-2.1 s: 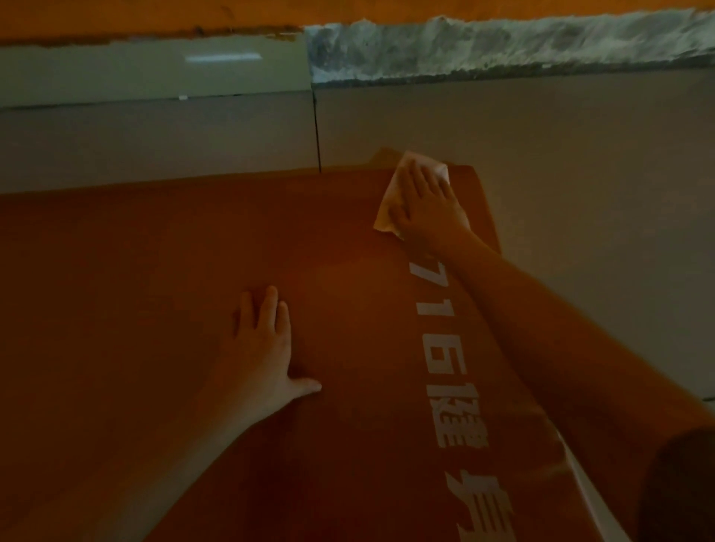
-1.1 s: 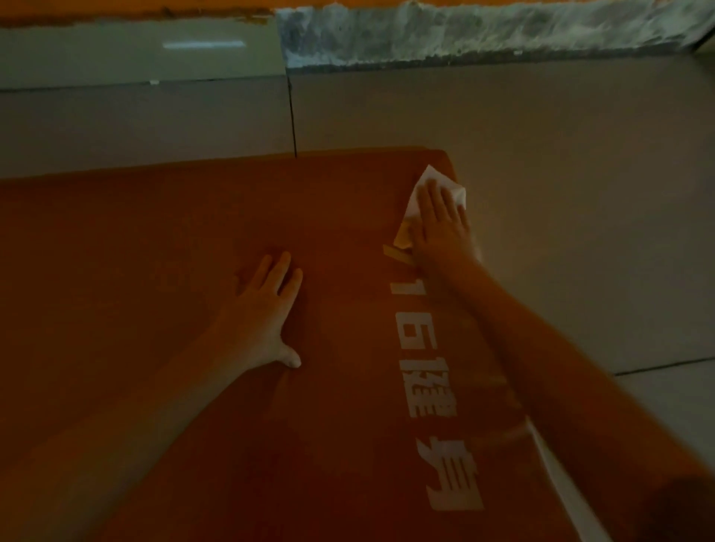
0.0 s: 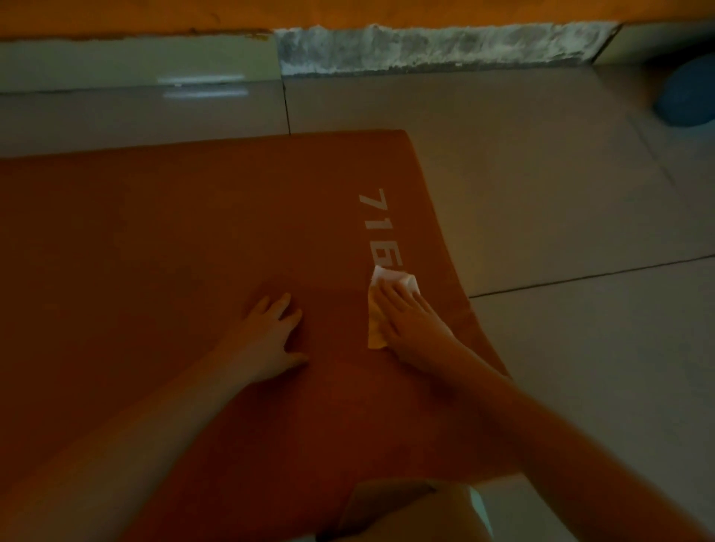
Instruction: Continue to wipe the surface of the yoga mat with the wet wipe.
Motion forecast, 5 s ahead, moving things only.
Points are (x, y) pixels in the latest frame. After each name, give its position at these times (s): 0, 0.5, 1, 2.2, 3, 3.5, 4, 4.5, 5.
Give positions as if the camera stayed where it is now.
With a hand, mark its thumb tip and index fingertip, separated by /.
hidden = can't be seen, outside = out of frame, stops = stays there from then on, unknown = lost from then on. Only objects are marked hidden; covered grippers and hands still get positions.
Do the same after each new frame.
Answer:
white wet wipe: (387, 300) (415, 334) (432, 373) (453, 389) (437, 305) (420, 336) (412, 342) (399, 263) (393, 197)
left hand: (312, 353)/(303, 303) (316, 383)/(303, 326) (327, 396)/(302, 330) (333, 378)/(303, 324) (330, 374)/(305, 319) (327, 374)/(302, 317) (342, 369)/(299, 335) (351, 309)/(306, 278) (364, 275)/(337, 222)
right hand: (383, 318)/(379, 282) (407, 355)/(405, 314) (424, 397)/(421, 347) (452, 397)/(459, 355) (430, 306)/(438, 268) (418, 355)/(416, 302) (406, 346)/(403, 311) (395, 257)/(392, 224) (389, 187)/(388, 160)

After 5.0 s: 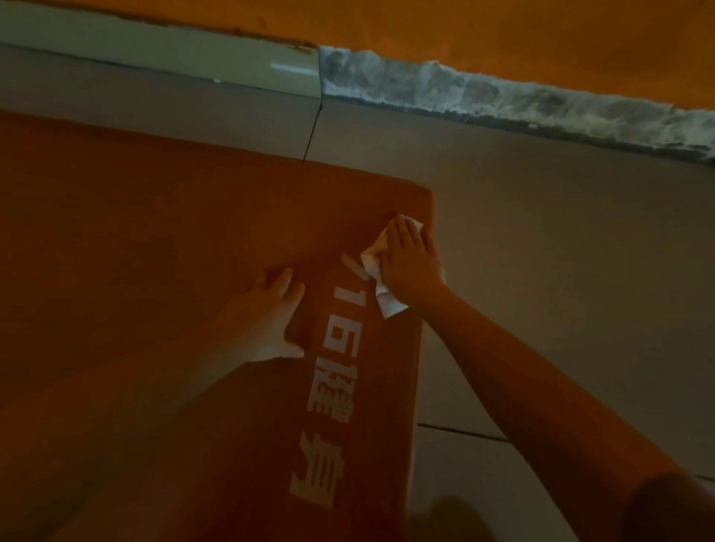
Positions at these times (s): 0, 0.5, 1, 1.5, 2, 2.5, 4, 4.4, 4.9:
white wet wipe: (385, 263) (383, 266) (427, 213) (426, 238) (422, 269) (417, 336) (398, 470) (383, 533) (396, 469)
left hand: (307, 349)/(304, 275) (333, 328)/(302, 272) (338, 319)/(296, 282) (334, 317)/(295, 282) (334, 317)/(294, 280) (334, 316)/(295, 276) (305, 458)/(285, 372) stops
right hand: (382, 250)/(394, 218) (383, 272)/(388, 249) (445, 224)/(415, 213) (436, 249)/(423, 227) (429, 261)/(416, 271) (424, 328)/(411, 337) (376, 496)/(397, 458) outside/(403, 504) (395, 479)/(392, 463)

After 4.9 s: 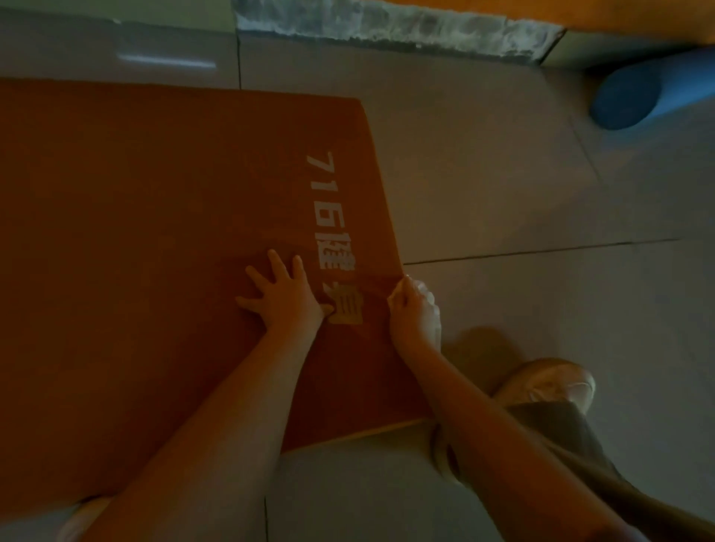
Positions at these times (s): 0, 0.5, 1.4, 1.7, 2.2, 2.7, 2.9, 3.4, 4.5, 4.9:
white wet wipe: (399, 291) (421, 361) (433, 390) (429, 408) (405, 428) (392, 426) (396, 429) (358, 433) (258, 462) (258, 463)
left hand: (332, 306)/(293, 253) (309, 357)/(285, 301) (277, 415)/(260, 353) (258, 419)/(252, 361) (210, 448)/(194, 389) (207, 448)/(191, 387) (208, 448)/(193, 387) (205, 451)/(191, 388) (54, 508)/(49, 433) (42, 514)/(27, 439)
right hand: (401, 294)/(394, 292) (431, 363)/(423, 372) (442, 393)/(428, 390) (420, 424)/(429, 413) (411, 439)/(414, 428) (371, 433)/(393, 419) (395, 439)/(392, 431) (351, 442)/(348, 433) (243, 480)/(271, 442) (248, 489)/(270, 448)

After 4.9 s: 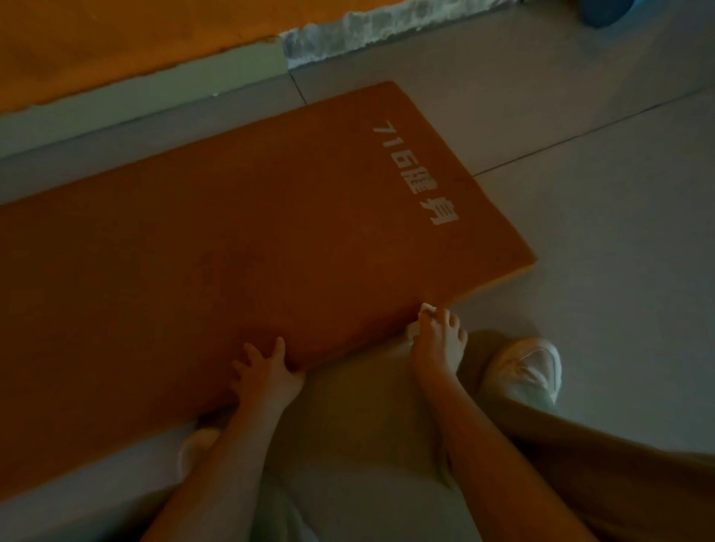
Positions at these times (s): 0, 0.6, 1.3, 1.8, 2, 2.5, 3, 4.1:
white wet wipe: (422, 316) (420, 316) (315, 364) (295, 370) (297, 368) (295, 369) (222, 409) (141, 437)
left hand: (307, 367)/(278, 335) (300, 369)/(275, 332) (200, 391)/(188, 357) (175, 405)/(166, 373) (174, 407)/(165, 375) (176, 404)/(164, 370) (72, 425)/(69, 395) (50, 445)/(46, 408)
right hand: (423, 332)/(426, 307) (429, 322)/(415, 331) (326, 362)/(315, 373) (292, 386)/(294, 375) (291, 384)/(299, 362) (302, 371)/(297, 378) (233, 392)/(230, 411) (131, 451)/(149, 430)

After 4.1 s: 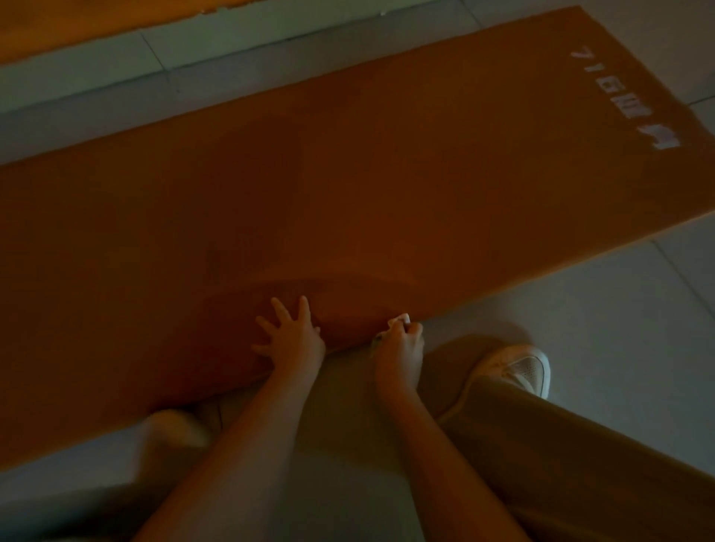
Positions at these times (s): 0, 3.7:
white wet wipe: (395, 325) (10, 471)
left hand: (316, 325)/(302, 293) outside
right hand: (394, 335)/(396, 321) (2, 485)/(33, 455)

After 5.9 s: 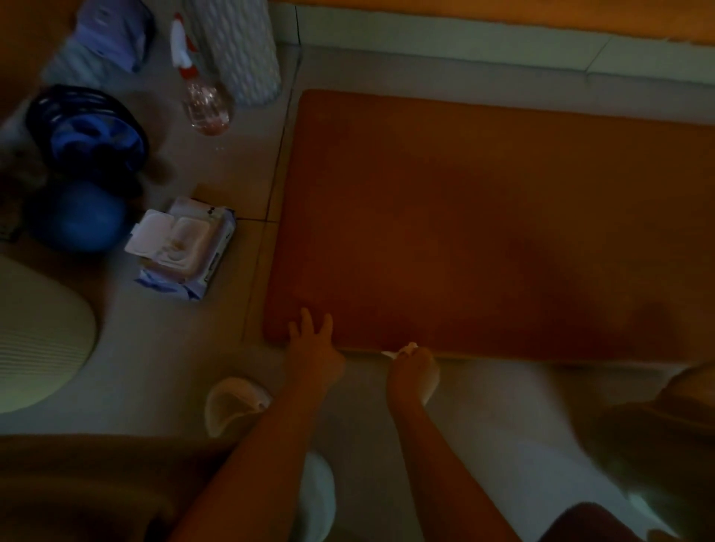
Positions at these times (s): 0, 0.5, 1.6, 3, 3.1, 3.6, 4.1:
white wet wipe: (403, 351) (402, 353) (260, 310) (280, 211) (282, 198) (287, 173) (287, 167)
left hand: (336, 351)/(325, 308) (337, 351)/(328, 311) (224, 366)/(224, 336) (286, 247)/(281, 259) (287, 248)/(281, 260) (291, 257)/(278, 251) (287, 201)/(283, 211)
right hand: (420, 351)/(406, 354) (421, 351)/(421, 354) (261, 338)/(260, 321) (283, 204)/(284, 204) (284, 188)/(285, 189) (285, 171)/(288, 169) (287, 165)/(292, 167)

